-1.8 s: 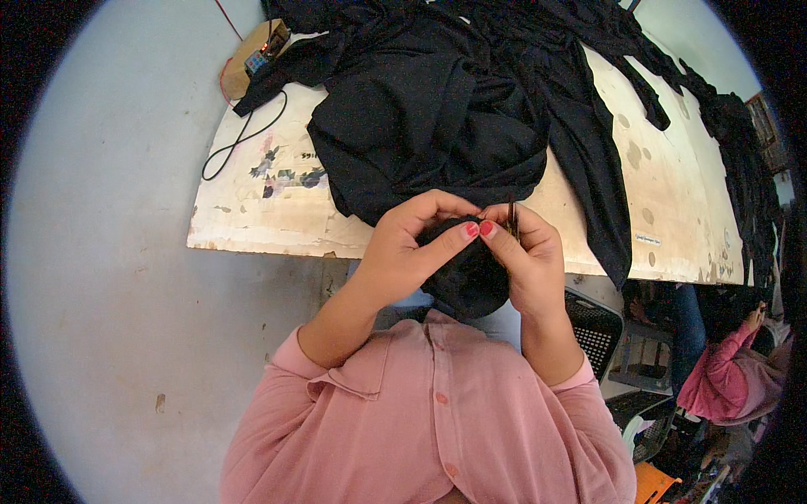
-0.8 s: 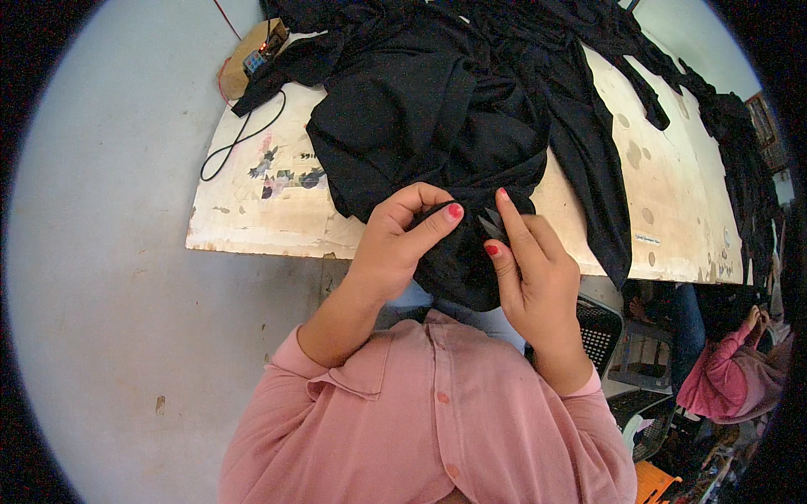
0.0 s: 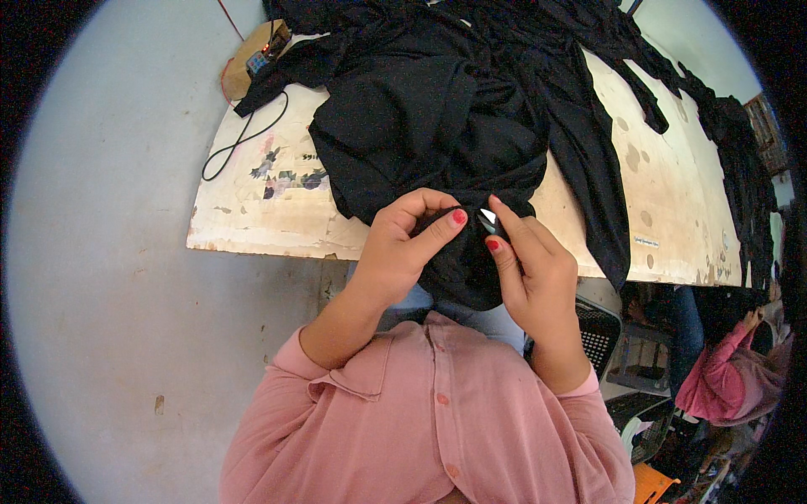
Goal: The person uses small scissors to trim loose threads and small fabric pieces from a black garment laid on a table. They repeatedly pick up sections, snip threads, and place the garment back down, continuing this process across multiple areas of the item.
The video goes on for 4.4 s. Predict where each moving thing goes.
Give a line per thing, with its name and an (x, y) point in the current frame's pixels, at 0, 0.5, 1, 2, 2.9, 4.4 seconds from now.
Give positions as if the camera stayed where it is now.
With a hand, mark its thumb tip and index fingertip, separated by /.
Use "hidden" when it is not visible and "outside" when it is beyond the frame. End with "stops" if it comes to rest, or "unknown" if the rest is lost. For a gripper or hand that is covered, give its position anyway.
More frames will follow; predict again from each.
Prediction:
small thread scissors with yellow handle: (494, 227) (489, 228) (490, 226) (547, 228) (505, 260) (496, 239)
left hand: (460, 218)/(458, 211) (460, 226)/(457, 211) (460, 225)/(459, 210) (456, 227)/(453, 220) (459, 223)/(455, 212) (465, 235)/(469, 218)
right hand: (491, 241)/(494, 201) (490, 242)/(488, 207) (492, 237)/(489, 206) (504, 223)/(509, 220) (479, 255)/(482, 239) (502, 249)/(494, 211)

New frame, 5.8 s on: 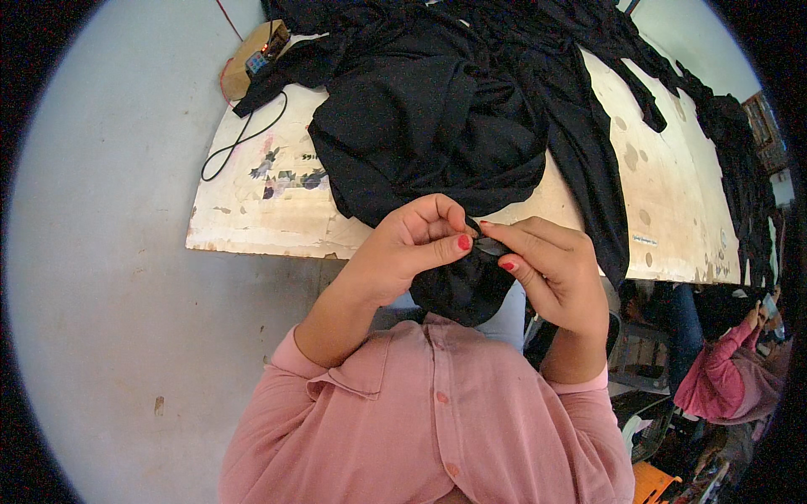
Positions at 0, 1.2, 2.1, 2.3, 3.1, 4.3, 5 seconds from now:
small thread scissors with yellow handle: (498, 249) (521, 247) (544, 200) (497, 235) (512, 214) (507, 205) (487, 217)
left hand: (463, 242)/(460, 228) (438, 221)/(451, 215) (444, 232)/(442, 226) (450, 228)/(451, 225) (428, 210)/(428, 194) (448, 222)/(448, 203) (448, 222)/(452, 186)
right hand: (502, 263)/(490, 226) (506, 238)/(520, 226) (501, 202)/(498, 201) (458, 233)/(461, 207) (467, 217)/(472, 210) (470, 207)/(471, 208) (487, 231)/(484, 188)

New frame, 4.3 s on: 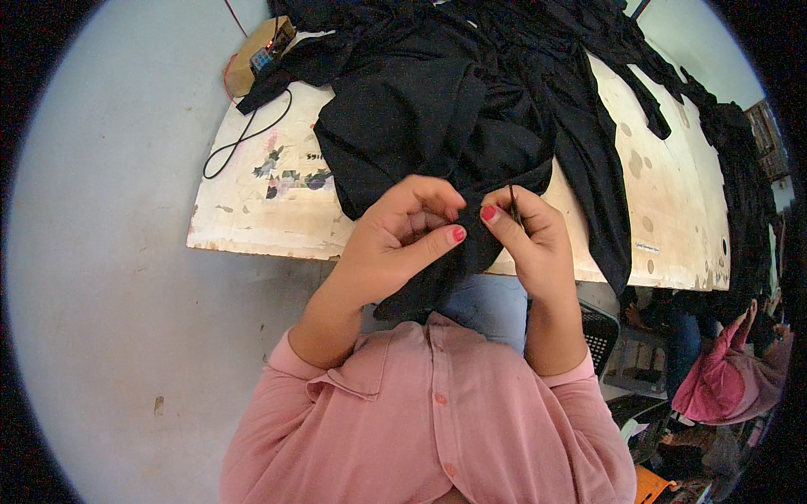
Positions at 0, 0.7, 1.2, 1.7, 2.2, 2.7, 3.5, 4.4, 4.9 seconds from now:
small thread scissors with yellow handle: (516, 213) (496, 225) (485, 222) (485, 215) (523, 214) (529, 208) (555, 209) (544, 231) (573, 210)
left hand: (458, 229)/(458, 210) (457, 228)/(462, 191) (461, 228)/(468, 194) (460, 229)/(465, 194) (450, 207)/(456, 187) (461, 227)/(469, 193) (448, 210)/(468, 211) (438, 176)/(426, 168) (414, 207)/(430, 188)
right hand: (479, 214)/(480, 215) (495, 238)/(494, 195) (489, 235)/(485, 196) (496, 231)/(491, 195) (492, 218)/(494, 205) (498, 203)/(497, 193) (529, 210)/(513, 200) (527, 214)/(528, 198) (544, 197)/(535, 174)

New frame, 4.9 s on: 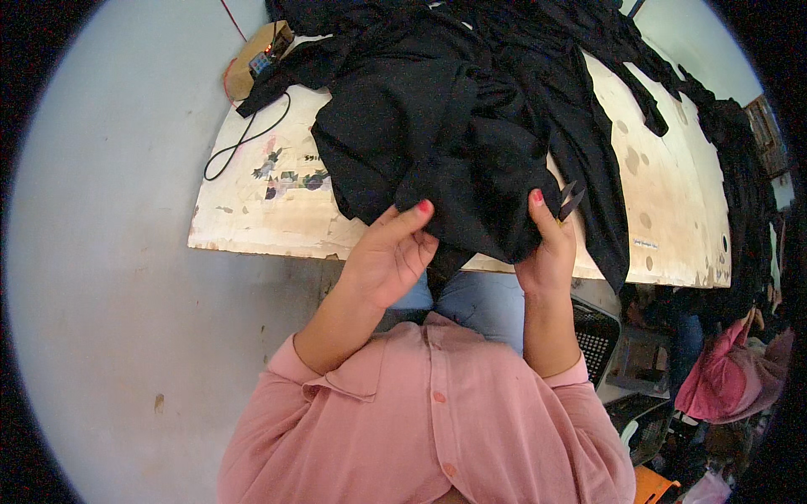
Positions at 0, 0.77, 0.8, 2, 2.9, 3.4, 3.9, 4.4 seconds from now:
small thread scissors with yellow handle: (566, 205) (558, 224) (567, 224) (566, 223) (549, 261) (531, 245) (555, 235) (492, 260)
left hand: (408, 205)/(424, 187) (403, 207)/(427, 187) (401, 208)/(426, 188) (394, 188)/(370, 166) (376, 173)/(356, 159) (457, 211)/(462, 151) (453, 196)/(445, 185) (434, 196)/(427, 178)
right hand: (536, 192)/(528, 171) (540, 216)/(521, 213) (551, 227)/(531, 223) (520, 201)/(549, 197) (512, 258)/(533, 262) (483, 235)/(495, 226) (515, 218)/(511, 217) (497, 240)/(489, 218)

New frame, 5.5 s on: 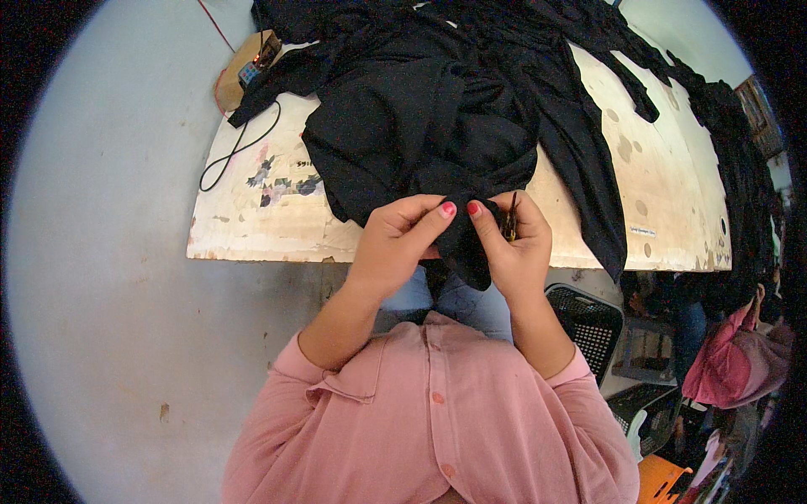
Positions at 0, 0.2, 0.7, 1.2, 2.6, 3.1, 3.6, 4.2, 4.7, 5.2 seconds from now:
black garment: (422, 141) (423, 139) (422, 138) (422, 138) (432, 138) (371, 133) (399, 85) (434, 130) (422, 109) (435, 102)
small thread scissors with yellow handle: (511, 220) (506, 222) (497, 226) (502, 232) (527, 184) (619, 205) (595, 185) (559, 150) (553, 151) (501, 176)
left hand: (446, 206)/(452, 205) (446, 203)/(449, 199) (453, 217)/(455, 200) (452, 231)/(457, 213) (429, 152)/(423, 115) (175, 107)/(203, 87) unknown
right hand: (466, 211)/(479, 208) (464, 214)/(474, 212) (467, 218)/(474, 211) (463, 232)/(472, 214) (493, 202)/(514, 175) (600, 212)/(608, 187) (573, 192)/(561, 170) (552, 149)/(561, 125) (550, 160)/(561, 139) (472, 201)/(519, 143)

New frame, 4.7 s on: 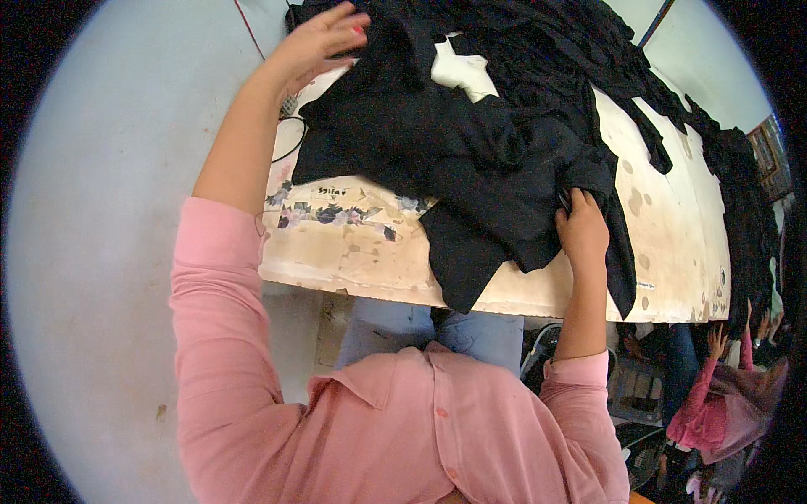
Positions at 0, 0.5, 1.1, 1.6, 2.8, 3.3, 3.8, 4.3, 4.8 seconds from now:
black garment: (448, 151) (462, 149) (442, 171) stops
small thread scissors with yellow handle: (566, 202) (514, 223) (542, 222) (513, 229) (473, 247) (462, 247) (492, 241) (464, 249) (460, 248)
left hand: (354, 28)/(360, 28) (243, 5)/outside (411, 165)/(428, 145) (445, 240)/(427, 191) (426, 227)/(431, 193) (430, 235)/(439, 205) (418, 229)/(417, 194) (425, 237)/(420, 194) (428, 243)/(426, 199)
right hand: (563, 210)/(575, 190) (484, 246)/(536, 192) (500, 207)/(530, 191) (491, 220)/(505, 206) (469, 263)/(476, 222) (465, 258)/(465, 228) (470, 251)/(484, 201) (464, 265)/(466, 228) (463, 261)/(461, 230)

